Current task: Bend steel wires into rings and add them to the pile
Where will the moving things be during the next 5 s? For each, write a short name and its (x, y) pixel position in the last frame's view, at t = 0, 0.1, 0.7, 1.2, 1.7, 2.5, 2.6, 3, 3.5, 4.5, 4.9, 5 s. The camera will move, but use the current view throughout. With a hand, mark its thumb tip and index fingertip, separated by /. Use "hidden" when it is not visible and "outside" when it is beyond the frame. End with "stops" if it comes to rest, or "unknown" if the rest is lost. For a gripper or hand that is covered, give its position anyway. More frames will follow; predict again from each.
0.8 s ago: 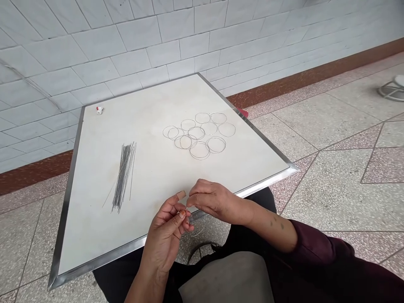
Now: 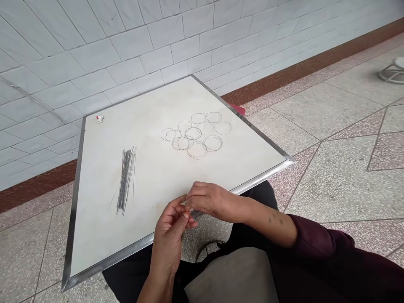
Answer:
thin steel wire ring: (198, 219) (198, 219) (198, 218) (199, 219) (198, 216) (195, 212) (196, 212) (197, 212) (198, 213) (192, 206) stops
left hand: (189, 210)/(187, 197) (190, 210)/(189, 199) (185, 209)/(179, 191) (188, 212)/(180, 193) (185, 211)/(178, 193) (183, 207)/(175, 192) (183, 208)/(175, 192) (184, 212)/(175, 195) (185, 212)/(176, 197) (179, 213)/(166, 196) stops
right hand: (191, 210)/(187, 213) (191, 211)/(188, 212) (191, 210)/(187, 209) (190, 209)/(188, 211) (191, 206)/(184, 206) (188, 206)/(183, 200) (188, 206)/(184, 203) (188, 203)/(185, 205) (186, 211)/(183, 212) (201, 249)/(185, 179) (198, 243)/(188, 180) (198, 242)/(188, 182)

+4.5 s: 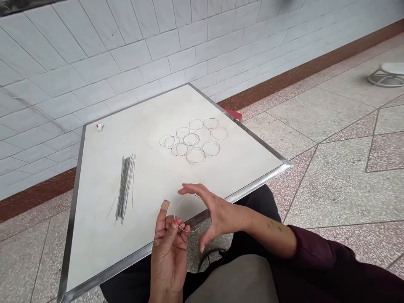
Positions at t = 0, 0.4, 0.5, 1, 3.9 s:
thin steel wire ring: (191, 213) (193, 216) (192, 216) (187, 212) (228, 146)
left hand: (178, 221)/(165, 203) (179, 224)/(165, 205) (179, 223)/(165, 205) (173, 218)/(164, 207) (149, 231)/(152, 223)
right hand: (201, 258)/(184, 186) (198, 252)/(187, 187) (198, 251)/(186, 188) (193, 215)/(186, 193) (198, 237)/(191, 239)

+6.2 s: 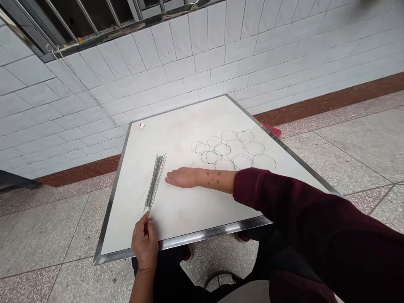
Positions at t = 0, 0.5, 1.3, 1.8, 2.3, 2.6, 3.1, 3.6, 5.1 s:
thin steel wire: (170, 182) (213, 200) (218, 233) (213, 229) (211, 225) (208, 224) (206, 238) (213, 256) outside
left hand: (150, 222)/(148, 212) (194, 219)/(193, 207) (194, 223)/(194, 213) (189, 221)/(189, 212) (191, 218)/(191, 211) (188, 218)/(189, 210) (179, 221)/(180, 212) (185, 231)/(189, 222) (201, 263)/(211, 261)
right hand: (170, 182)/(173, 181) (217, 190)/(216, 191) (222, 221)/(220, 219) (221, 220)/(217, 219) (225, 214)/(218, 210) (225, 213)/(219, 212) (227, 220)/(218, 218) (232, 232)/(215, 229) (235, 254)/(213, 231)

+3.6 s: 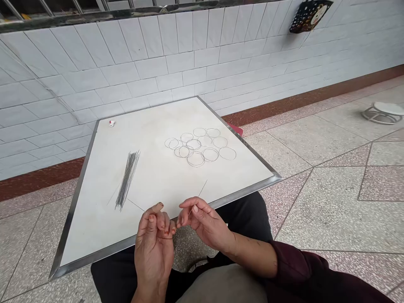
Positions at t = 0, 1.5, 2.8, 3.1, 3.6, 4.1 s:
thin steel wire: (173, 220) (188, 254) (181, 277) (183, 281) (188, 278) (191, 274)
left hand: (154, 214)/(158, 207) (168, 237)/(177, 233) (173, 258)/(192, 270) (175, 262)/(192, 276) (180, 260)/(192, 282) (184, 255)/(193, 271)
right hand: (195, 207)/(181, 207) (196, 223)/(179, 209) (192, 254)/(168, 247) (191, 257)/(166, 250) (185, 253)/(175, 252) (187, 250)/(180, 253)

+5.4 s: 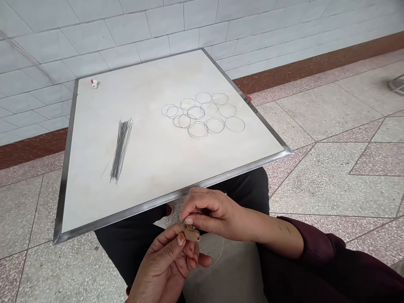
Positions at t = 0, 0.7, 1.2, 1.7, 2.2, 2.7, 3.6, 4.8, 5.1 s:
thin steel wire: (203, 242) (196, 238) (200, 237) (200, 233) (202, 230) (204, 220) (203, 225) (210, 235) (211, 235)
left hand: (186, 235)/(190, 241) (180, 239)/(176, 244) (183, 240)/(178, 245) (186, 238)/(180, 238) (185, 237)/(185, 236) (186, 233)/(184, 227) (189, 236)/(191, 233) (195, 237)/(197, 231) (194, 235)/(195, 229)
right hand: (186, 224)/(183, 226) outside/(174, 198) outside/(178, 208) (222, 296)/(176, 201) (223, 292)/(183, 200) (232, 281)/(186, 191) (194, 214)/(187, 209) (193, 230)/(186, 233) (194, 228)/(188, 232)

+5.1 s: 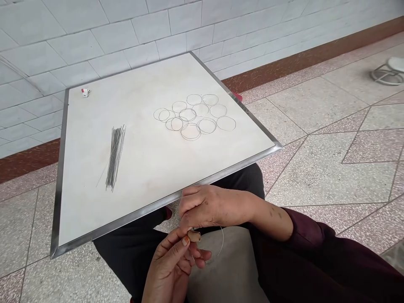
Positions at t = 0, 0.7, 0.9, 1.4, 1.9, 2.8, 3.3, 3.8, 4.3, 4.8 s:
thin steel wire: (205, 235) (203, 235) (202, 231) (197, 235) (196, 226) (161, 213) (163, 212) (162, 218) (168, 209) (173, 207)
left hand: (188, 237)/(190, 231) (186, 234)/(192, 233) (187, 235)/(193, 234) (184, 239)/(187, 237) (180, 240)/(182, 239) (160, 232)/(163, 233) (162, 232)/(165, 232) (158, 238)/(160, 237) (156, 225)/(161, 224) (161, 226)/(168, 221)
right hand: (188, 230)/(182, 234) (189, 223)/(183, 224) (188, 222)/(184, 224) (187, 229)/(177, 219) (189, 218)/(176, 206) (179, 230)/(180, 231) (180, 226)/(180, 225) (180, 242)/(179, 235) (188, 263)/(168, 176) (178, 259)/(171, 176)

